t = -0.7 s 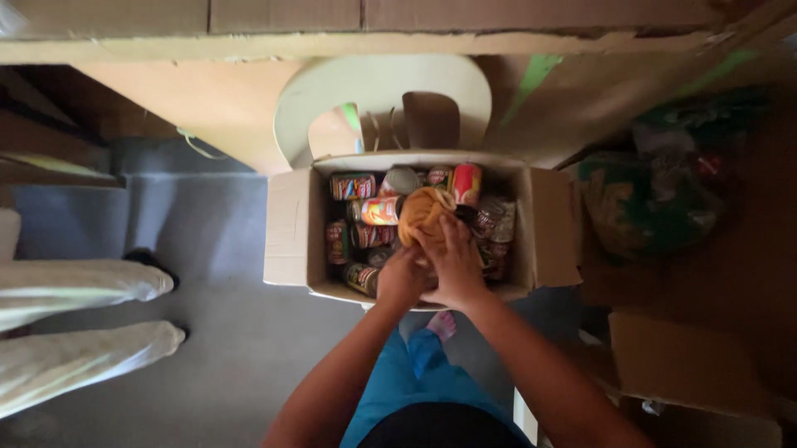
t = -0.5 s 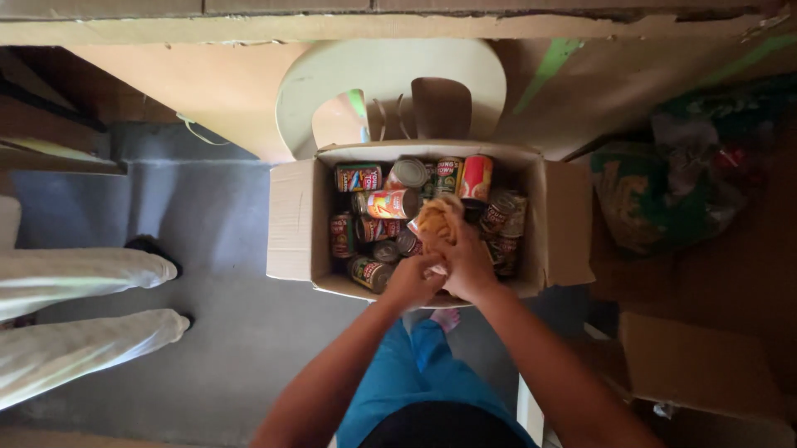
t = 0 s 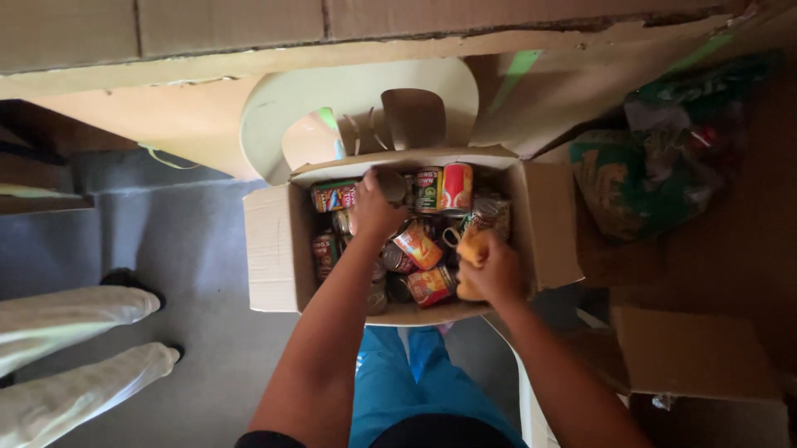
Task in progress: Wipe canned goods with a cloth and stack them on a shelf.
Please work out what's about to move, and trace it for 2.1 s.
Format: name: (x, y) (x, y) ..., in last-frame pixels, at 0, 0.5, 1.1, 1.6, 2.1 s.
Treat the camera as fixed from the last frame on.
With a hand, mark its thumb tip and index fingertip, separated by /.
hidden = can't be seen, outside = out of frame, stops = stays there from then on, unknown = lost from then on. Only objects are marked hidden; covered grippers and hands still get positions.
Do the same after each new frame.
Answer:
orange cloth: (472, 259) (472, 262) (449, 298) (511, 254) (444, 314)
red and white can with silver lid: (389, 188) (394, 205) (415, 254) (387, 245) (389, 236)
left hand: (401, 206)/(371, 166) (410, 225)/(378, 188) (438, 274)/(417, 215) (410, 255)/(387, 199) (399, 225)/(405, 187)
right hand: (458, 261)/(471, 238) (463, 263)/(471, 233) (454, 293)/(436, 265) (488, 271)/(474, 249) (441, 297)/(454, 264)

